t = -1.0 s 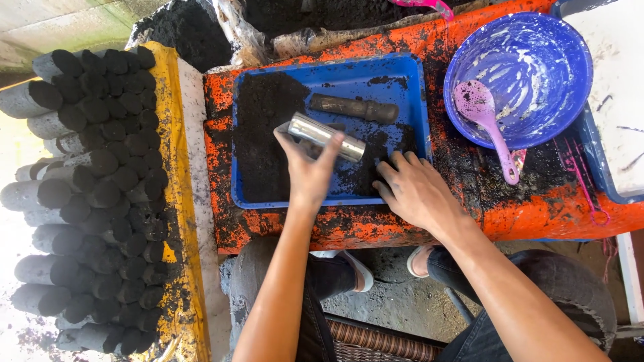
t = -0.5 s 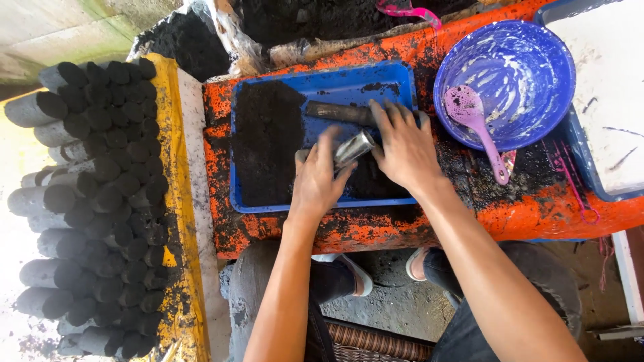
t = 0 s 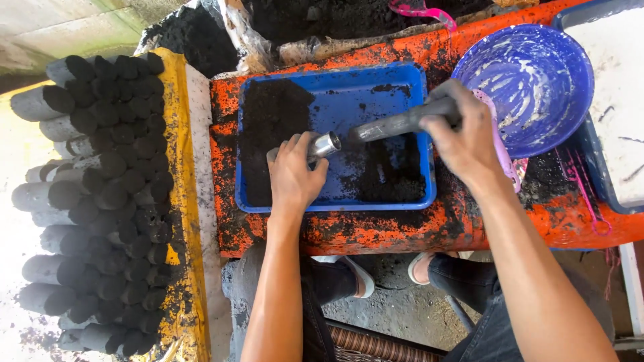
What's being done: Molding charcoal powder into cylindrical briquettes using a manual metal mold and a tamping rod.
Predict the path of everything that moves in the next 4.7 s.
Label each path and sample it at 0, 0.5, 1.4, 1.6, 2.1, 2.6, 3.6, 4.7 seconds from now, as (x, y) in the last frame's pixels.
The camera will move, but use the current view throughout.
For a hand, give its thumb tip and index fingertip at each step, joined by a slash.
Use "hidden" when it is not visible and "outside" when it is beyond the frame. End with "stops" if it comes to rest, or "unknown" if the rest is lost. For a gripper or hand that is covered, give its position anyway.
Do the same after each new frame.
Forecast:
shiny metal mold tube: (308, 150) (313, 155) (343, 156) (341, 151) (362, 152) (352, 148) (292, 137) (286, 137)
dark tamping rod: (404, 122) (393, 136) (382, 164) (379, 169) (380, 167) (375, 163) (374, 156) (366, 164)
left hand: (326, 160)/(312, 135) (330, 165)/(327, 139) (343, 159)/(360, 145) (360, 153)/(373, 148) (359, 171)/(344, 140) (353, 170)/(325, 132) (274, 122)/(288, 118) (271, 119)/(272, 117)
right hand: (424, 119)/(428, 105) (419, 129)/(419, 122) (378, 181)/(377, 157) (367, 186)/(363, 161) (367, 175)/(365, 152) (358, 186)/(359, 146) (404, 189)/(405, 145) (396, 200)/(403, 194)

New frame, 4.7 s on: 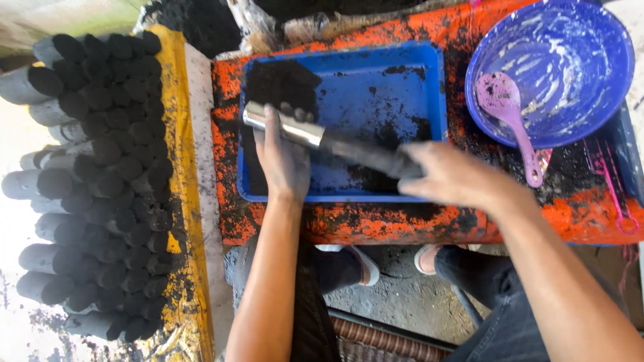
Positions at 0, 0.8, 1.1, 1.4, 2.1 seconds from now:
shiny metal mold tube: (284, 125) (341, 125) (387, 114) (372, 134) (334, 138)
dark tamping rod: (370, 155) (380, 106) (366, 114) stops
left hand: (268, 105)/(269, 103) (301, 112)/(301, 117) (370, 120)/(365, 108) (387, 155)/(376, 119) (354, 147)/(330, 124)
right hand: (402, 194)/(409, 187) (388, 152)/(397, 92) (385, 121)/(400, 100) (379, 176)/(379, 129) (377, 201)/(376, 192)

